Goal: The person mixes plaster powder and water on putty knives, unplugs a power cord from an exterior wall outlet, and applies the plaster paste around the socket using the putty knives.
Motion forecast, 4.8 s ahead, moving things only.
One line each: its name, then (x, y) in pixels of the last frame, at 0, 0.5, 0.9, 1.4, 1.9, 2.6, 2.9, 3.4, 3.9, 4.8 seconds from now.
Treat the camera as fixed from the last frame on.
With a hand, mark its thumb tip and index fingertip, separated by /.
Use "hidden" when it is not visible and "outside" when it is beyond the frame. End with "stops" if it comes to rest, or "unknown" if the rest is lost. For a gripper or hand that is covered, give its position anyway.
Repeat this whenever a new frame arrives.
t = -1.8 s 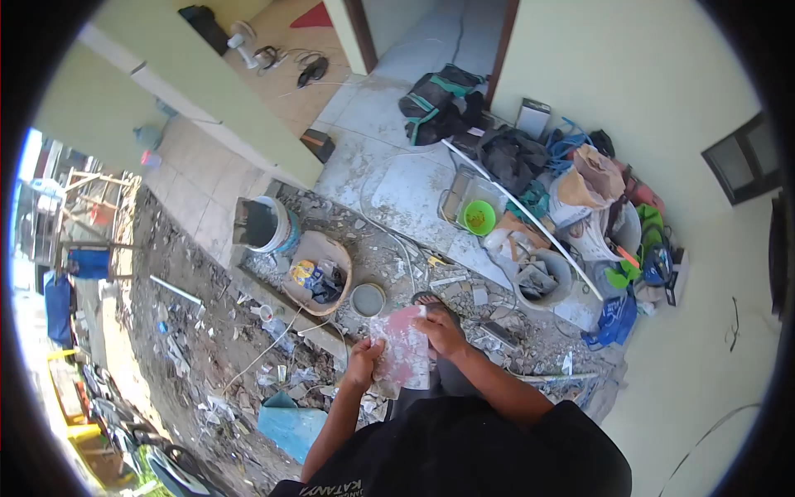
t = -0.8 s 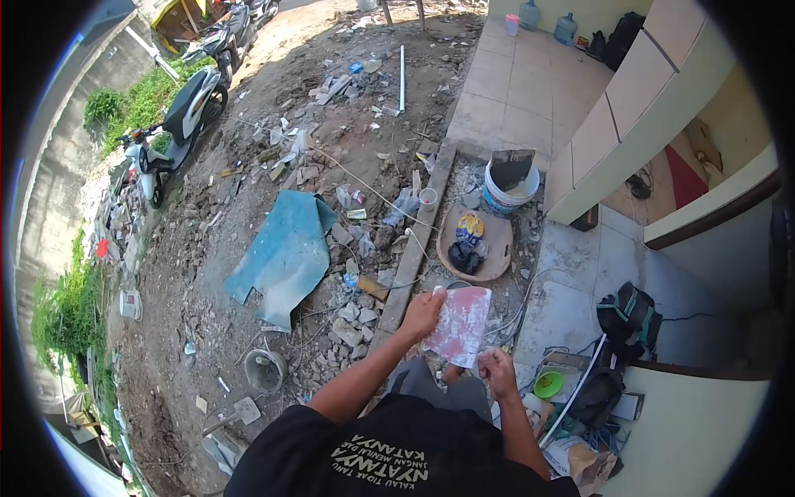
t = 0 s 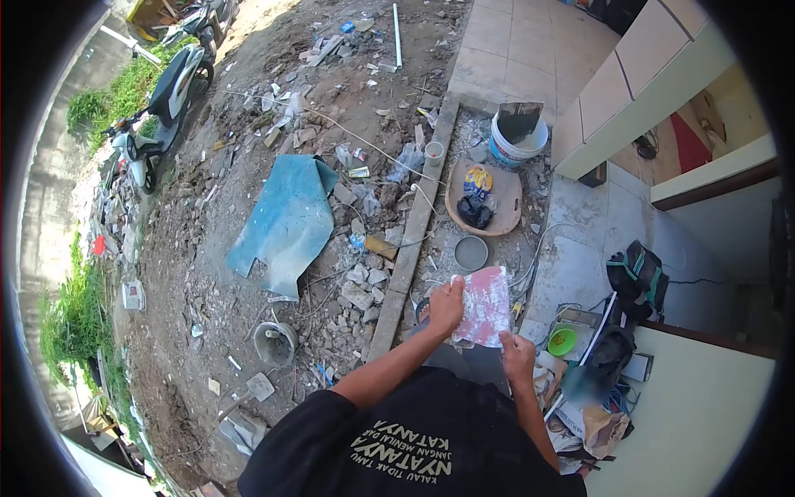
pink plastic putty scraper: (482, 307) (470, 321) (472, 331) (501, 347) (577, 374) (605, 388) (623, 401) (617, 384) (617, 374) (619, 370)
rusty metal putty scraper: hidden hidden hidden hidden hidden hidden (597, 337) (600, 366) (599, 370) (608, 359)
left hand: (459, 278)/(456, 298) (450, 288)/(458, 305) (458, 297)/(452, 317) (501, 306)/(486, 323) (595, 339)/(571, 334) (605, 343)/(606, 344) (622, 337)/(601, 353) (616, 371)/(608, 368) (613, 367)/(607, 366) (621, 363)/(615, 364)
right hand: (504, 333)/(503, 348) (490, 353)/(489, 366) (496, 335)/(493, 334) (518, 352)/(515, 365) (588, 390)/(577, 393) (604, 422)/(610, 426) (606, 408)/(609, 412) (611, 412)/(606, 406) (608, 402)/(595, 403) (579, 420)/(568, 423)

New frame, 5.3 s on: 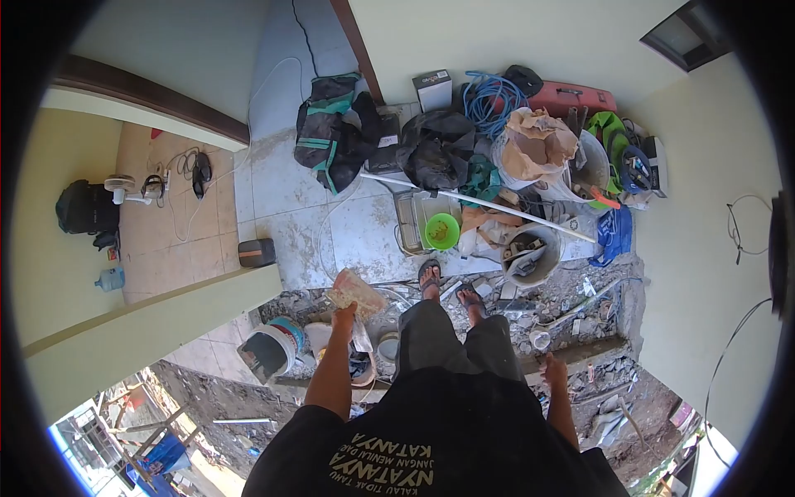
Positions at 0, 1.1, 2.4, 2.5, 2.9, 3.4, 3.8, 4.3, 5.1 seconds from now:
pink plastic putty scraper: (356, 294) (411, 300) (456, 316) (450, 316) (524, 366) (567, 410) (559, 427) (590, 385) (559, 450)
rusty metal putty scraper: (361, 335) (388, 329) (421, 342) (416, 342) (483, 386) (523, 427) (524, 428) (557, 396) (551, 430)
left hand: (355, 299)/(357, 300) (408, 301)/(408, 294) (453, 316)/(442, 313) (447, 314)/(433, 313) (520, 362)/(515, 359) (564, 405)/(563, 403) (562, 417)/(558, 415) (592, 380)/(589, 377) (568, 437)/(562, 435)
right hand: (544, 356)/(543, 367) (511, 402)/(509, 402) (494, 424)/(489, 422) (494, 420)/(490, 418) (557, 410)/(542, 407) (580, 419)/(567, 413) (575, 432)/(560, 427) (563, 437)/(552, 432) (537, 468)/(524, 461)

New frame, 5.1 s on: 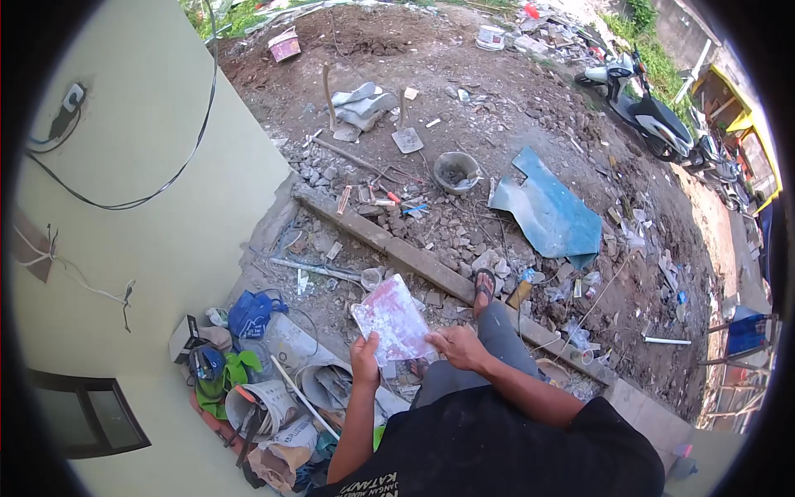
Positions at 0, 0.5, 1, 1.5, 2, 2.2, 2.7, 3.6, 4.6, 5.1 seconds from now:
pink plastic putty scraper: (393, 321) (468, 238) (552, 169) (595, 168) (659, 249) (684, 274) (704, 266) (723, 265) (704, 192) (708, 181)
rusty metal putty scraper: (386, 369) (442, 290) hidden hidden hidden hidden hidden hidden (719, 243) (707, 256)
left hand: (373, 333)/(381, 327) (443, 246)/(449, 247) (526, 164)/(525, 173) (584, 155)/(581, 167) (659, 235)/(653, 243) (682, 259)/(676, 266) (700, 256)/(697, 262) (722, 258)/(722, 262) (704, 198)/(702, 194) (707, 180)/(706, 178)
right hand: (428, 337)/(438, 347) (502, 260)/(505, 276) (584, 180)/(578, 196) (604, 178)/(598, 197) (666, 263)/(658, 269) (695, 291)/(689, 291) (706, 279)/(700, 286) (724, 287)/(722, 290) (721, 247)/(720, 248) (711, 258)/(710, 262)

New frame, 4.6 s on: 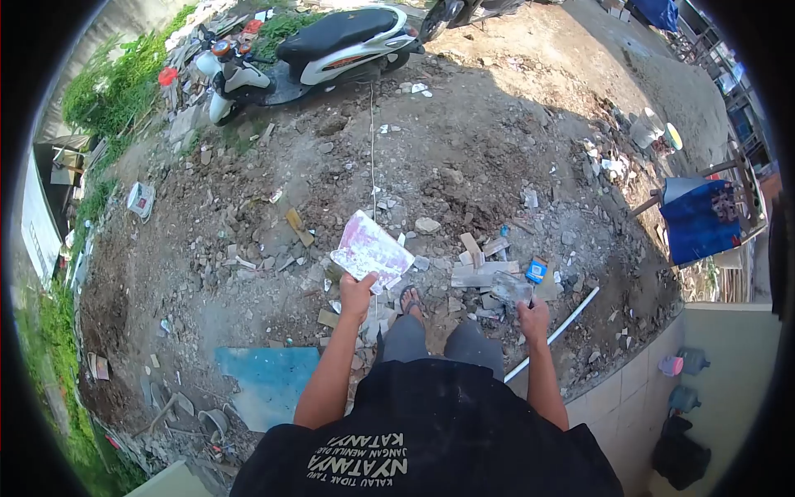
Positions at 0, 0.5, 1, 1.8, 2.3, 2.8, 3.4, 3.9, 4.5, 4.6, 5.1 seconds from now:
pink plastic putty scraper: (371, 251) (398, 150) (475, 30) (539, 9) (579, 12) (626, 43) (649, 67) (656, 91) stops
rusty metal putty scraper: (512, 290) (515, 277) (519, 82) hidden hidden (624, 74) (654, 90) (658, 100) stops
left hand: (374, 278)/(368, 265) (389, 158)/(388, 146) (462, 33)/(466, 29) (537, 5)/(539, 10) (578, 11)/(579, 12) (624, 39)/(626, 42) (649, 64)/(649, 68) (658, 91)/(657, 94) stops
right hand: (518, 306)/(519, 304) (526, 279)/(529, 283) (526, 81)/(525, 88) (546, 12)/(546, 17) (582, 15)/(583, 22) (624, 72)/(622, 74) (656, 91)/(655, 92) (657, 98)/(657, 98) (646, 112)/(643, 113) stops

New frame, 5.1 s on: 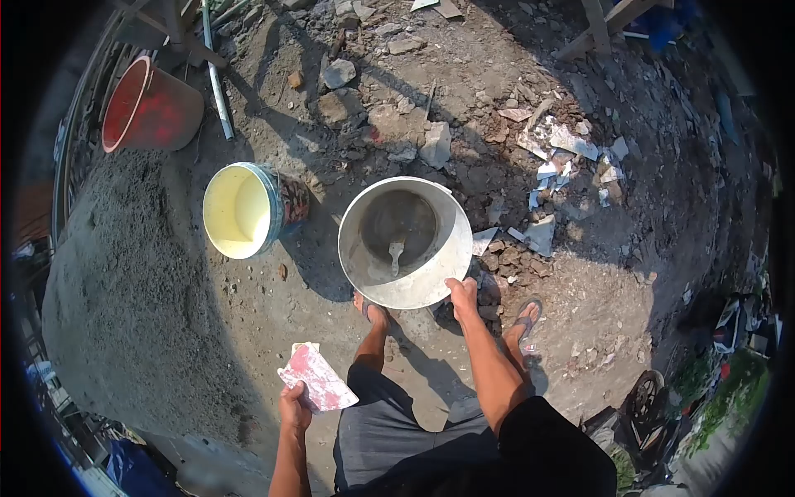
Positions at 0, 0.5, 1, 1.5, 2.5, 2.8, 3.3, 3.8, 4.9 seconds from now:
pink plastic putty scraper: (318, 379) (486, 351) (668, 226) (717, 126) hidden hidden hidden hidden hidden
large cement-stained white bucket: (405, 242) (614, 285) (733, 294) (748, 277) hidden hidden hidden hidden (732, 85)
left hand: (303, 383)/(304, 371) (484, 341)/(482, 322) (672, 220)/(664, 213) (718, 118)/(714, 116) unknown
right hand: (447, 281)/(446, 277) (651, 348)/(640, 357) (735, 336)/(728, 336) (749, 298)/(745, 297) unknown

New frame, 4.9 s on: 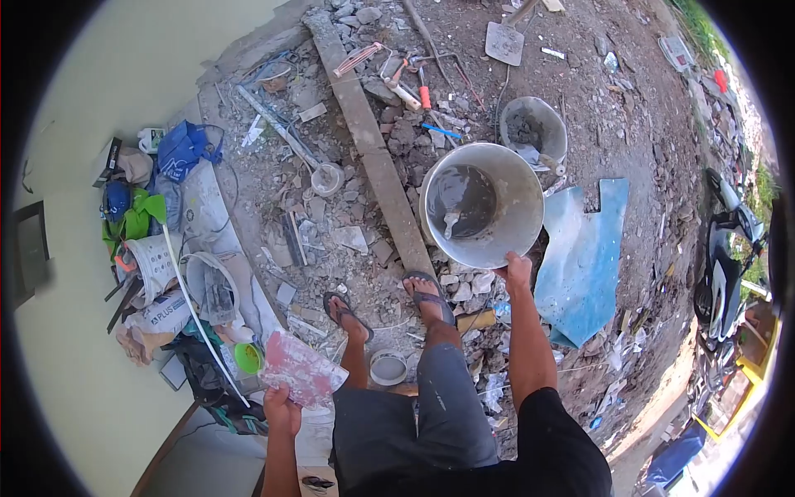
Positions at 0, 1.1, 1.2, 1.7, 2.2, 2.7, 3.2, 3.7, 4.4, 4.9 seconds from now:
pink plastic putty scraper: (302, 369) (370, 269) (390, 257) (452, 243) (355, 282) (368, 280) (376, 249) (340, 237) (207, 338) (200, 344)
rusty metal putty scraper: hidden (350, 241) (375, 229) (488, 215) (475, 199) (460, 198) (485, 187) (383, 230) (225, 333) (195, 349)
left hand: (284, 384)/(283, 370) (345, 272)/(350, 263) (367, 256)/(375, 253) (430, 236)/(437, 234) (335, 281)/(338, 273) (348, 278)/(351, 271) (352, 252)/(355, 242) (319, 244)/(330, 234) (202, 344)/(203, 325) (195, 351)/(195, 332)
right hand: (508, 251)/(503, 250) (477, 189)/(473, 192) (473, 190)/(464, 194) (497, 216)/(495, 208) (480, 207)/(481, 209) (466, 194)/(467, 195) (490, 197)/(491, 198) (396, 239)/(396, 238) (231, 338)/(231, 335) (196, 354)/(199, 350)

